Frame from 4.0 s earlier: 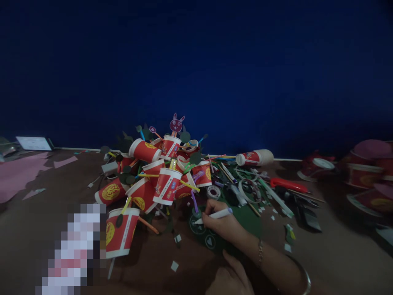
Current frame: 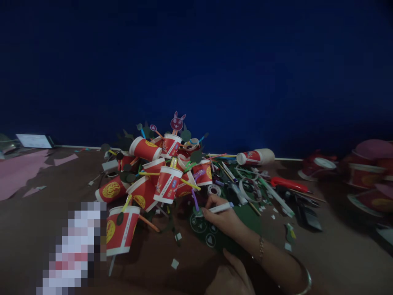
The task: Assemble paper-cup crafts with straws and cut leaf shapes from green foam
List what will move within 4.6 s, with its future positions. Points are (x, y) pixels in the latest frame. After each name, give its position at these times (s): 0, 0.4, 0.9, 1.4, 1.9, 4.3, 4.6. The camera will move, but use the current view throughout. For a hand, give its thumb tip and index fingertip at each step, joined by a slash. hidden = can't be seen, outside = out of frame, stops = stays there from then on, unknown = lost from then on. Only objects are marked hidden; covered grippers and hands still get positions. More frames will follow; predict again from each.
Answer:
white marker with purple cap: (217, 209) (216, 209) (215, 209) (215, 209) (222, 200) (244, 209) (249, 215)
right hand: (203, 209)/(209, 213) (202, 210)/(207, 213) (201, 212)/(205, 213) (199, 211)/(205, 213) (211, 194)/(218, 203) (252, 190)/(244, 210) (242, 200)/(237, 221)

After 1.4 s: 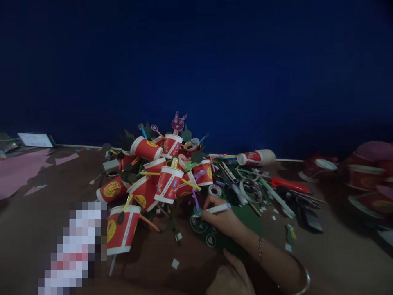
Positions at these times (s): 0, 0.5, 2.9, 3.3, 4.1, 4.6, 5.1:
white marker with purple cap: (216, 209) (223, 200) (245, 210) (250, 215) hidden hidden hidden
red paper cup figure with yellow straw arms: (168, 184) (168, 184) (168, 184) (168, 184) (168, 184) (168, 184) (170, 206)
left hand: (228, 262)/(226, 253) (234, 263)/(226, 253) (221, 207)/(224, 222) (220, 212)/(225, 230) (249, 252)/(246, 263) (218, 251)/(219, 238) (220, 256)/(207, 214)
right hand: (200, 212)/(206, 213) (212, 194)/(218, 203) (253, 191)/(244, 210) (243, 200)/(238, 221) (237, 181)/(229, 165) (241, 193)/(237, 186) (245, 188)/(238, 183)

